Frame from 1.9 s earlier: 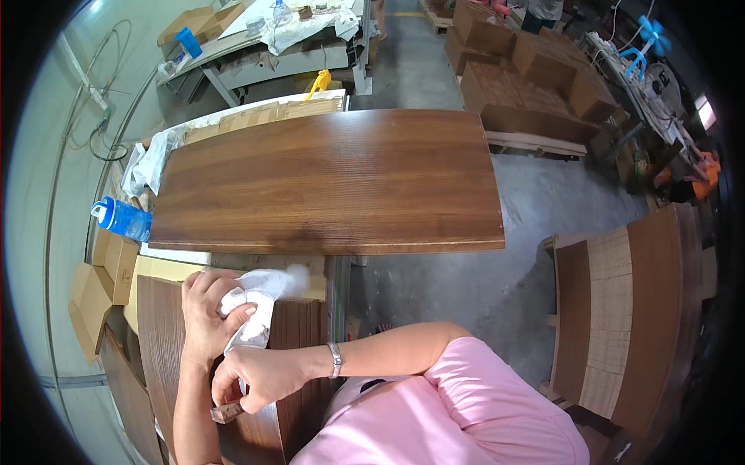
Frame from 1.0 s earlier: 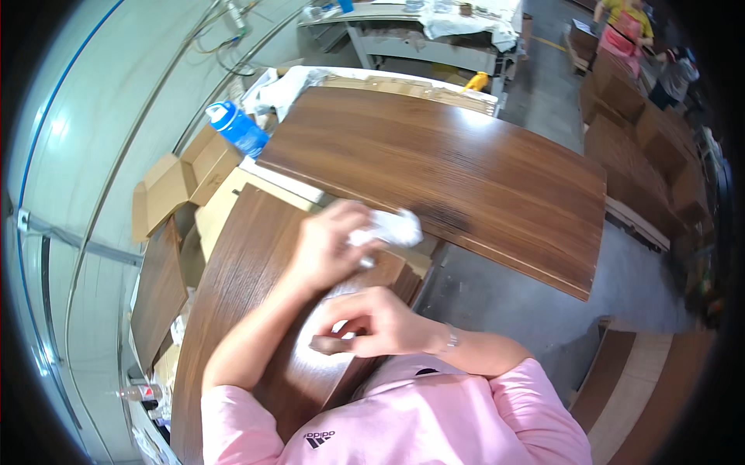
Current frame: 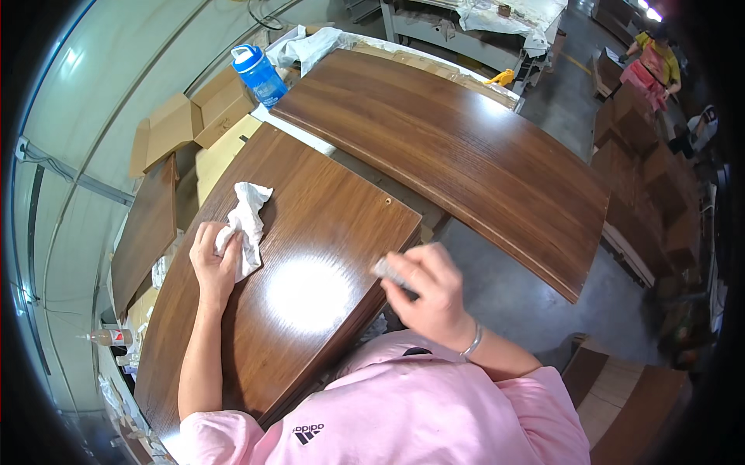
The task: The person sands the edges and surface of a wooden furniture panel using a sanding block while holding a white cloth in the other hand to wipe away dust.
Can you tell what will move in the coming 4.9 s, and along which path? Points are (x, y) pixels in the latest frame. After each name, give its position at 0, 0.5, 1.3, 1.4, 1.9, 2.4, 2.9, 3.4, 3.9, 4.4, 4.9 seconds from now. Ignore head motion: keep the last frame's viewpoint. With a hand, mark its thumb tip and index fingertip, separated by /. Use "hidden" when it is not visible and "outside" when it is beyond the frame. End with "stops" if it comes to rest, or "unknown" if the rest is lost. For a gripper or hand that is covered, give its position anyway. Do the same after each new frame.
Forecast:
white wiping cloth: (246, 227) (247, 223) (208, 301) (187, 326) (167, 350) (170, 350) (170, 379) (167, 390) (182, 417) outside outside
small brown filler stick: (392, 273) (394, 282) (305, 382) (288, 402) (262, 410) (305, 370) (261, 415) outside outside outside outside
left hand: (233, 237)/(228, 232) (237, 233)/(229, 227) (200, 313)/(192, 304) (181, 336)/(175, 329) (166, 356)/(159, 349) (168, 355)/(160, 349) (168, 388)/(159, 376) (166, 396)/(158, 379) (186, 425)/(179, 409) (231, 459)/(233, 463) outside
right hand: (393, 279)/(393, 257) (389, 285)/(389, 266) (306, 381)/(301, 377) (288, 400)/(282, 396) (263, 411)/(255, 406) (301, 371)/(299, 363) (260, 415)/(258, 411) outside outside outside outside

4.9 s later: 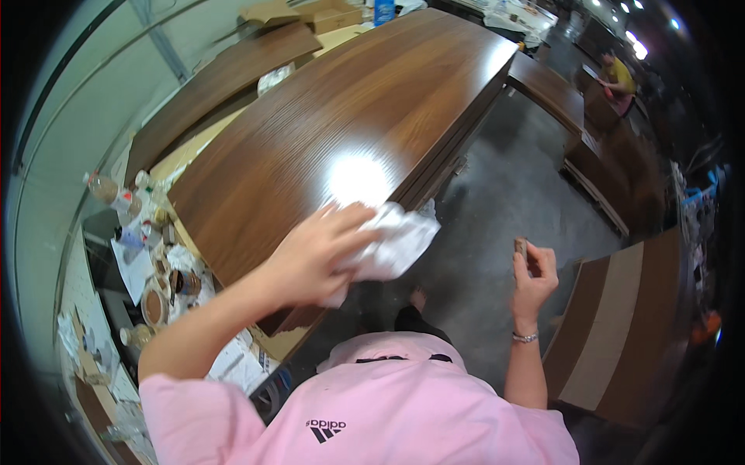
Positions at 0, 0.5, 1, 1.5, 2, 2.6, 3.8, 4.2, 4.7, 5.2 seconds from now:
white wiping cloth: (392, 241) (434, 158) (499, 65) (505, 51) (468, 92) (219, 388) (198, 272) (201, 299) (156, 210) (285, 151)
small brown filler stick: (520, 248) (533, 236) (561, 205) (560, 154) (497, 52) (419, 78) (430, 74) (431, 77) (429, 79) (392, 79)
left hand: (351, 270)/(379, 237) (412, 173)/(434, 141) (496, 65)/(500, 54) (502, 59)/(503, 48) (467, 111)/(467, 94) (238, 393)/(224, 398) (254, 290)/(223, 285) (222, 293)/(204, 290) (194, 209)/(188, 206) (364, 136)/(340, 128)
right hand: (517, 257)/(524, 245) (530, 241)/(532, 238) (559, 207)/(558, 206) (559, 155)/(559, 156) (498, 59)/(497, 51) (424, 80)/(417, 78) (430, 72)/(423, 72) (432, 76)/(428, 76) (429, 74)/(422, 77) (395, 80)/(383, 77)

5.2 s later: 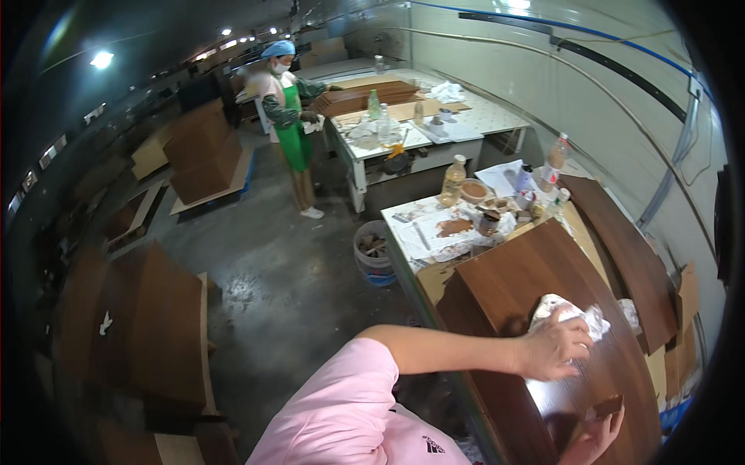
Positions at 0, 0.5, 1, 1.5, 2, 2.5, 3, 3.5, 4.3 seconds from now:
white wiping cloth: (573, 319) (562, 306) (570, 332) (572, 330) (572, 330) (538, 281) (505, 215) (566, 223) (492, 225)
small brown filler stick: (607, 408) (537, 332) (487, 259) (551, 232) (505, 262) (439, 235) hidden hidden hidden
left hand: (570, 377)/(580, 358) (504, 328)/(517, 316) (474, 259)/(492, 253) (541, 233)/(555, 229) (491, 262)/(507, 261) (432, 238)/(445, 233) (490, 227)/(511, 202) (550, 237)/(561, 233) (476, 218)/(490, 219)
right hand: (606, 410)/(611, 400) (539, 351)/(547, 332) (551, 347)/(569, 344) (552, 354)/(568, 348) (557, 352)/(571, 348) (528, 303)/(546, 295) (548, 272)/(570, 268) (533, 314)/(561, 311) (545, 290)/(570, 289)

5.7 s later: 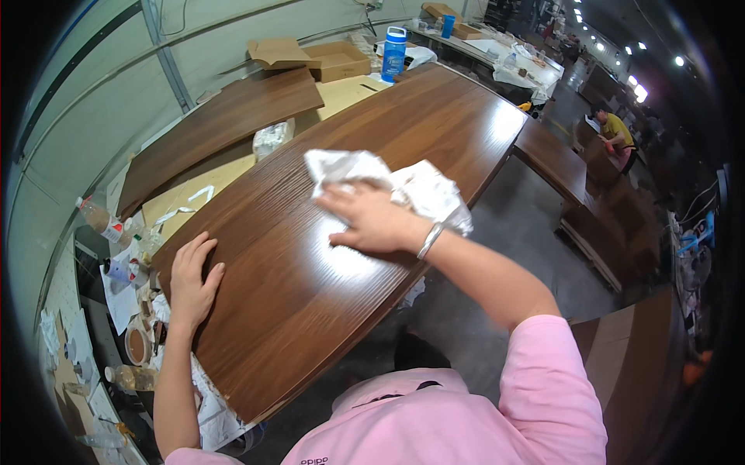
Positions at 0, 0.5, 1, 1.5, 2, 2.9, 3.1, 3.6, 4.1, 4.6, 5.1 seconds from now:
white wiping cloth: (402, 186) (518, 113) (438, 87) (466, 91) (461, 89) (461, 89) (461, 89) (447, 99) (529, 132) (465, 131) (360, 202)
glossy brown wooden panel: (343, 227) (381, 175) (406, 155) stops
left hand: (218, 269)/(210, 244) (196, 281)/(189, 261) (310, 178)/(300, 161) (313, 173)/(304, 158) (318, 170)/(307, 155) (320, 169)/(309, 155) (319, 169)/(309, 155) (317, 168)/(308, 154) (313, 169)/(305, 154) (436, 161)/(398, 120) (329, 138)/(318, 123)
right hand: (332, 239)/(319, 197) (493, 100)/(491, 101) (419, 107)/(408, 91) (429, 105)/(430, 96) (423, 104)/(419, 96) (424, 104)/(420, 95) (424, 104)/(419, 98) (421, 126)/(409, 119) (533, 119)/(527, 116) (451, 130)/(438, 100) (465, 227)/(444, 173)

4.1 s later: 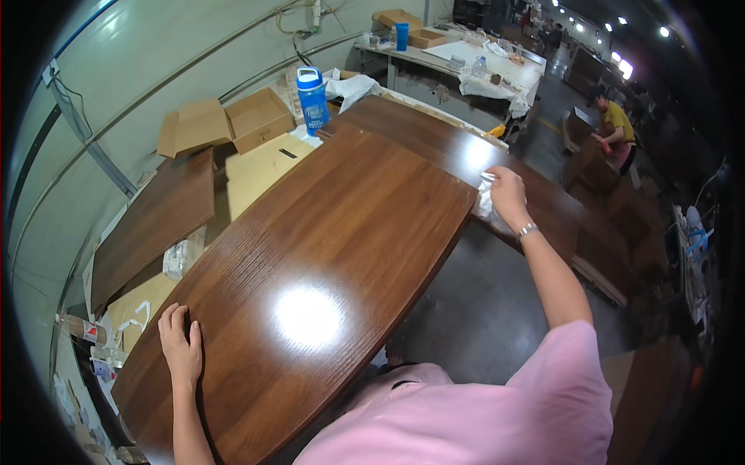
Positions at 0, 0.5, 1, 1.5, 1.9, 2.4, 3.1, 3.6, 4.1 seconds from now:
white wiping cloth: (488, 200) (317, 310) (258, 339) (266, 342) (277, 402) outside (127, 464) hidden hidden
glossy brown wooden panel: (303, 291) (303, 291) (303, 291) (305, 292) (282, 318) (256, 347) (116, 326) (130, 406) (181, 400)
left hand: (193, 326)/(183, 310) (286, 349)/(241, 285) (209, 275)/(198, 255) (225, 280)/(209, 259) (189, 387)/(190, 371) unknown
right hand: (493, 180)/(485, 174) (290, 319)/(265, 272) (349, 400)/(311, 346) (341, 374)/(318, 356) (355, 377)/(332, 363) (366, 381)/(343, 371) (119, 224)/(143, 158) (140, 147)/(179, 133) (209, 199)/(231, 184)

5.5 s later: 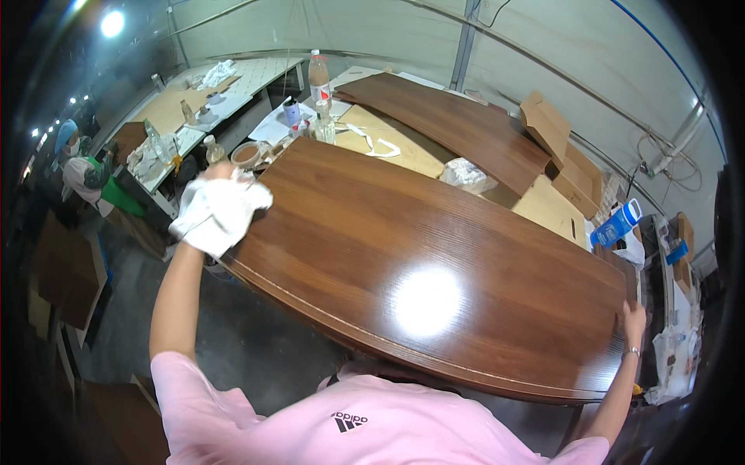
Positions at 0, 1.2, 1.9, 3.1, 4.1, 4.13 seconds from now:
white wiping cloth: (219, 209) (353, 306) (388, 207) (385, 205) (293, 193) (286, 196)
glossy brown wooden panel: (431, 267) (329, 221) stops
flat sanding sponge: hidden (272, 206) (227, 217) (315, 134) (451, 171) (437, 155)
left hand: (266, 190)/(249, 196) (221, 214)/(221, 213) (215, 243)/(223, 214) (310, 137)/(320, 127) (278, 240)/(311, 208) (280, 253)/(315, 223)
right hand: (626, 304)/(630, 306) (365, 284)/(371, 244) (364, 249)/(378, 216) (357, 250)/(367, 218) (403, 173)/(427, 174) (421, 167)/(448, 173)

